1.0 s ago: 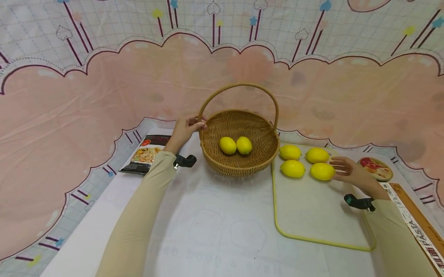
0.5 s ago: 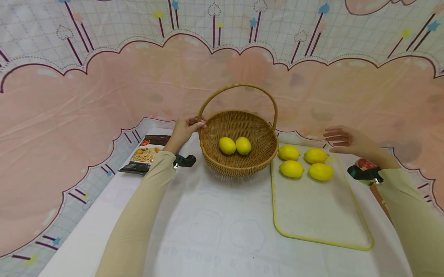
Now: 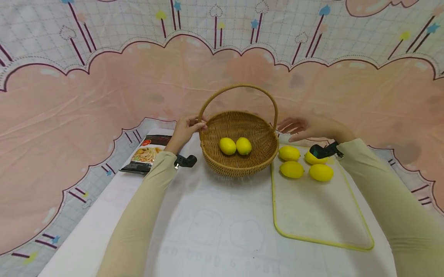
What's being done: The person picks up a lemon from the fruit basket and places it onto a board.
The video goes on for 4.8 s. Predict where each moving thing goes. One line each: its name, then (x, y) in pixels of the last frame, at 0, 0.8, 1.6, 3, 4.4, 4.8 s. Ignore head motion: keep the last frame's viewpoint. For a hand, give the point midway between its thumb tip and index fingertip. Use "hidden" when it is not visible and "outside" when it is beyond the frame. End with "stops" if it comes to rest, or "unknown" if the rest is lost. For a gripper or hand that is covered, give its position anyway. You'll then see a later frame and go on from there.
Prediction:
yellow lemon: (228, 146) (228, 146) (227, 146) (228, 159) (226, 157) (224, 152)
right hand: (278, 133) (228, 135) (222, 140) (222, 159) (221, 157) (220, 152)

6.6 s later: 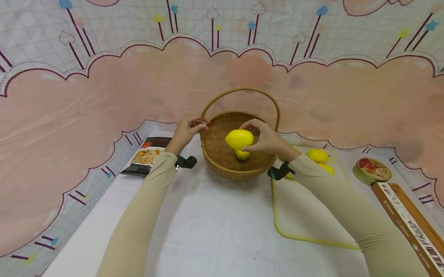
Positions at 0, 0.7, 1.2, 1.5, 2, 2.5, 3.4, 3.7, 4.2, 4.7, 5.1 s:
yellow lemon: (239, 139) (288, 171) (303, 183) (302, 186) (299, 187) (301, 188) (293, 192) stops
right hand: (237, 139) (282, 173) (296, 184) (295, 188) (292, 190) (292, 191) (296, 163) (283, 144) (254, 137) (235, 133) (233, 138)

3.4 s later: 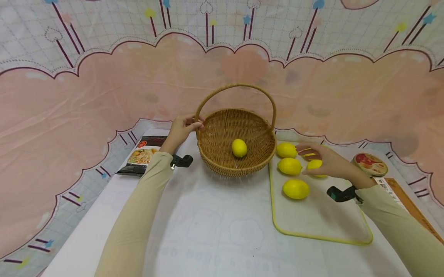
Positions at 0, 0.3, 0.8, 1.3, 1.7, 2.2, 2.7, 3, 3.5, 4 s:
yellow lemon: (239, 148) (239, 148) (239, 148) (239, 148) (239, 148) (238, 148) (234, 150) (229, 152) (226, 159) (226, 159)
right hand: (293, 160) (280, 141) (251, 135) (232, 131) (230, 136) (234, 142) (233, 146) (229, 148) (220, 156) (222, 157)

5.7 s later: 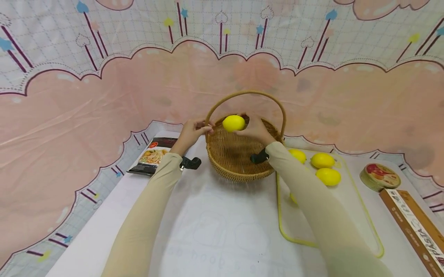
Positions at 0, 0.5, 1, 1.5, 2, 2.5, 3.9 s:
yellow lemon: (234, 123) (242, 129) (274, 144) (314, 164) (335, 185) (333, 195) (335, 200)
right hand: (231, 125) (240, 129) (272, 145) (311, 164) (332, 184) (331, 195) (333, 198)

